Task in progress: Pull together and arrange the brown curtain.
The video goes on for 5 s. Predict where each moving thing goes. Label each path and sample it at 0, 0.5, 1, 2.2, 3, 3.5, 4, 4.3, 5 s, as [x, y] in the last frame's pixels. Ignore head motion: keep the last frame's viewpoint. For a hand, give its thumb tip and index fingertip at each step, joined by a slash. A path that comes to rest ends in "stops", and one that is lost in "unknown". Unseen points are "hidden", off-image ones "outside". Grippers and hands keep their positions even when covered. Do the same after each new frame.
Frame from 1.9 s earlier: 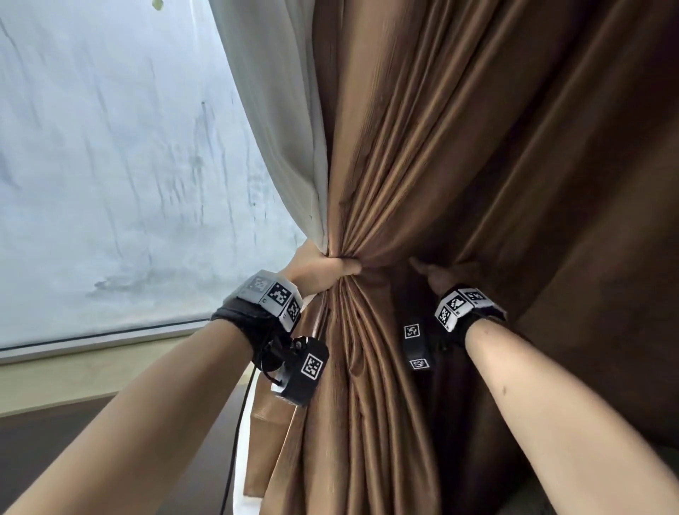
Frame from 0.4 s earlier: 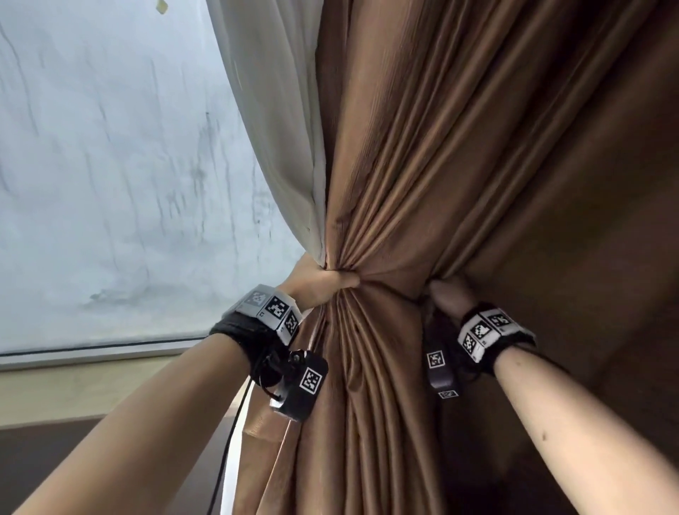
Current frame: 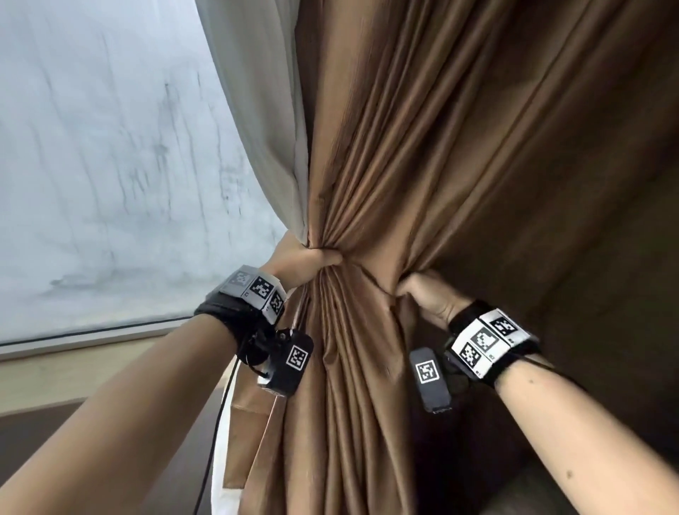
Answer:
brown curtain: [366, 250] [412, 272] [409, 261] [408, 267] [404, 260] [398, 259] [387, 257] [389, 255] [414, 259]
white sheer curtain: [271, 122] [345, 150] [308, 128] [310, 129] [298, 126] [277, 109] [290, 121] [291, 127] [325, 132]
brown fabric tieback: [248, 419] [289, 474] [284, 462] [266, 460] [266, 457] [244, 444] [252, 436] [253, 434] [280, 445]
left hand: [343, 259]/[335, 229] [424, 292]/[375, 252] [375, 261]/[340, 237] [387, 288]/[371, 247] [384, 269]/[359, 234] [367, 281]/[370, 235] [376, 290]/[380, 254] [374, 282]/[374, 248] [398, 285]/[389, 245]
right hand: [386, 296]/[378, 287] [372, 289]/[372, 277] [451, 273]/[479, 287] [414, 291]/[405, 290] [435, 281]/[433, 274] [495, 262]/[494, 274] [394, 273]/[385, 268] [397, 262]/[405, 263] [383, 260]/[384, 278]

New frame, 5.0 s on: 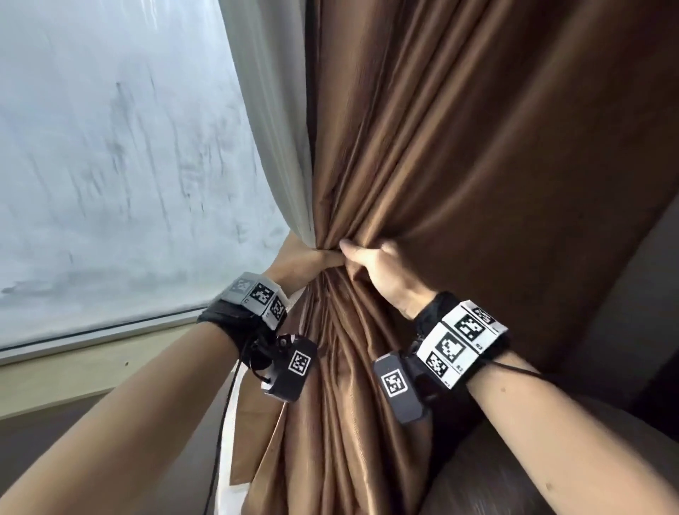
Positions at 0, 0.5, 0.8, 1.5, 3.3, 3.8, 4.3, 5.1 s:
brown curtain: [366, 239] [361, 244] [350, 245] [354, 244] hidden [374, 242] [371, 236] [368, 233]
white sheer curtain: [278, 127] [264, 123] [214, 113] [240, 124] hidden [310, 150] [311, 149] [320, 152]
brown fabric tieback: [255, 414] [251, 421] [218, 411] [227, 399] hidden [288, 418] [273, 392] [284, 376]
left hand: [353, 262]/[345, 229] [340, 257]/[319, 225] [313, 261]/[303, 221] [320, 259]/[316, 226] unknown
right hand: [338, 240]/[341, 258] [397, 235]/[375, 240] [437, 226]/[482, 251] [385, 243]/[389, 246] unknown

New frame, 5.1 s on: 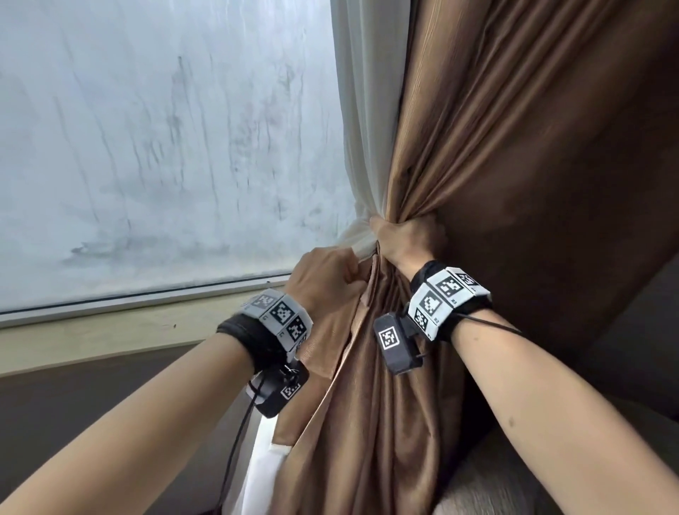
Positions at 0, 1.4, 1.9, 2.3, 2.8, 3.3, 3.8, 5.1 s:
brown curtain: [414, 212] [428, 203] [428, 203] [404, 190] [393, 184] [403, 189] [410, 202] [403, 198]
white sheer curtain: [371, 127] [366, 91] [354, 82] [312, 65] [305, 61] [321, 71] [323, 81] [316, 59]
left hand: [360, 277]/[355, 277] [450, 220]/[381, 194] [417, 199]/[370, 183] [376, 192]/[356, 165] [368, 186]/[350, 161] [380, 190]/[359, 162] [388, 196]/[360, 166] [397, 194]/[377, 165]
right hand: [367, 210]/[402, 224] [376, 225]/[400, 203] [402, 250]/[395, 231] [502, 183]/[536, 207] [464, 193]/[467, 195] [420, 204]/[428, 200] [420, 224]/[415, 217] [496, 224]/[509, 232]

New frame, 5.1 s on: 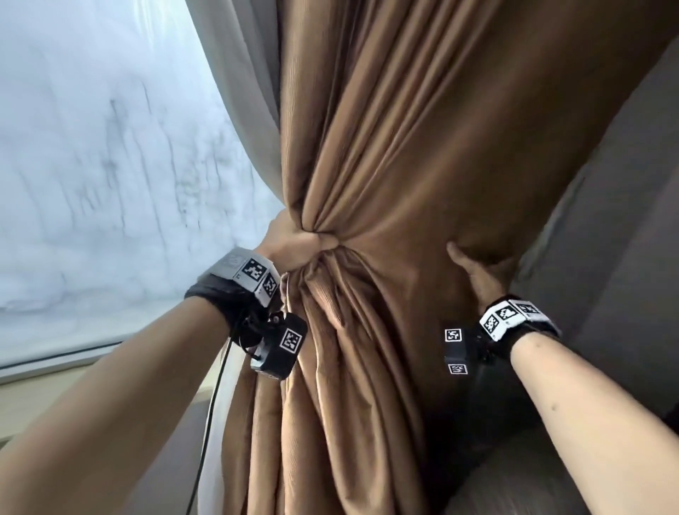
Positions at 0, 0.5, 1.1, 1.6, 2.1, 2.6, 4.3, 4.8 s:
brown curtain: [361, 234] [369, 240] [369, 236] [373, 238] [371, 240] [368, 253] [376, 275] [385, 269]
white sheer curtain: [249, 106] [259, 116] [261, 108] [265, 105] [277, 114] [289, 139] [332, 171] [337, 174]
brown fabric tieback: hidden hidden hidden hidden hidden hidden [308, 358] [309, 337]
left hand: [344, 240]/[326, 207] [345, 238]/[326, 206] [348, 241]/[326, 209] [345, 242]/[330, 211] [362, 252]/[344, 222] [373, 262]/[353, 242] [338, 321]/[347, 308] [319, 316]/[356, 300]
right hand: [457, 254]/[472, 259] [418, 249]/[421, 241] [411, 258]/[409, 254] [406, 279]/[405, 280] [376, 252]/[373, 253] [336, 323]/[342, 303] unknown

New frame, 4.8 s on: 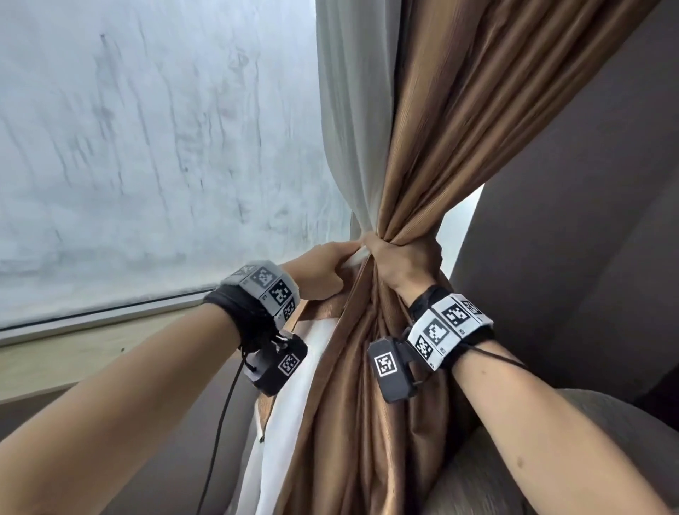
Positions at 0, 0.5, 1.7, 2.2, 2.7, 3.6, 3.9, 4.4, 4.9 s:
brown curtain: [403, 234] [408, 232] [420, 235] [428, 239] [420, 222] [404, 226] [391, 222] [368, 218] [369, 221]
white sheer curtain: [356, 127] [356, 132] [376, 133] [378, 132] [369, 121] [334, 106] [319, 98] [267, 87] [277, 91]
brown fabric tieback: [324, 303] [326, 289] [366, 267] [369, 270] [373, 279] hidden hidden hidden hidden
left hand: [335, 281]/[372, 265] [310, 272]/[321, 263] [365, 245]/[380, 246] [412, 248]/[422, 250] [427, 239]/[421, 215] [414, 246]/[400, 216] [408, 239]/[390, 200] [373, 239]/[369, 191] [382, 242]/[371, 201]
right hand: [359, 227]/[401, 225] [366, 229]/[413, 222] [377, 235]/[395, 231] [377, 239]/[391, 229] [393, 271]/[389, 236] [405, 236]/[404, 226] [419, 225]/[408, 218] [426, 205]/[422, 200] [416, 235]/[416, 224]

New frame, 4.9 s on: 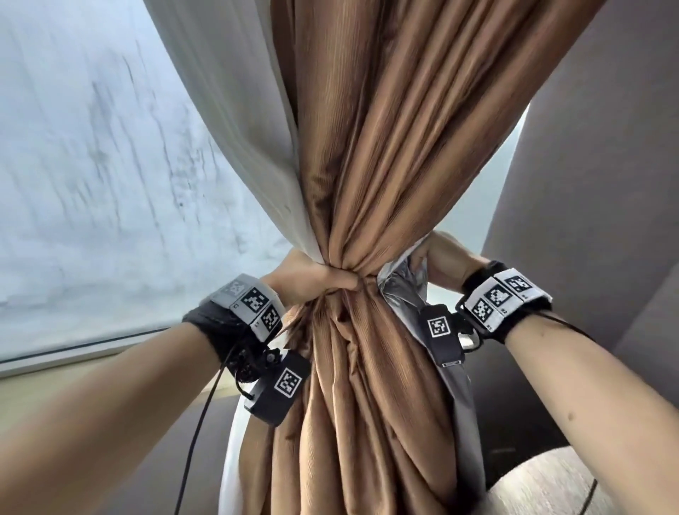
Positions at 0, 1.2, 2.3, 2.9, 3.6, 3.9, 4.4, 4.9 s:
brown curtain: [355, 260] [357, 266] [408, 262] [431, 299] [443, 293] [449, 291] [449, 287] [448, 285]
white sheer curtain: [249, 133] [260, 146] [331, 147] [362, 156] [374, 169] [380, 161] [380, 157] [377, 152]
brown fabric tieback: hidden hidden [440, 360] [388, 330] [398, 330] [405, 326] [413, 331] [408, 327]
left hand: [365, 286]/[358, 238] [359, 302]/[370, 254] [411, 269]/[362, 244] [366, 327]/[379, 334] [408, 330]/[410, 300] [416, 313]/[414, 291] [414, 323]/[415, 301] [410, 325]/[411, 300]
right hand: [410, 273]/[407, 264] [414, 260]/[403, 248] [410, 282]/[409, 302] [399, 321]/[440, 291] [407, 312]/[457, 299] [438, 320]/[490, 287] [453, 359]/[451, 333] [432, 349]/[425, 320]

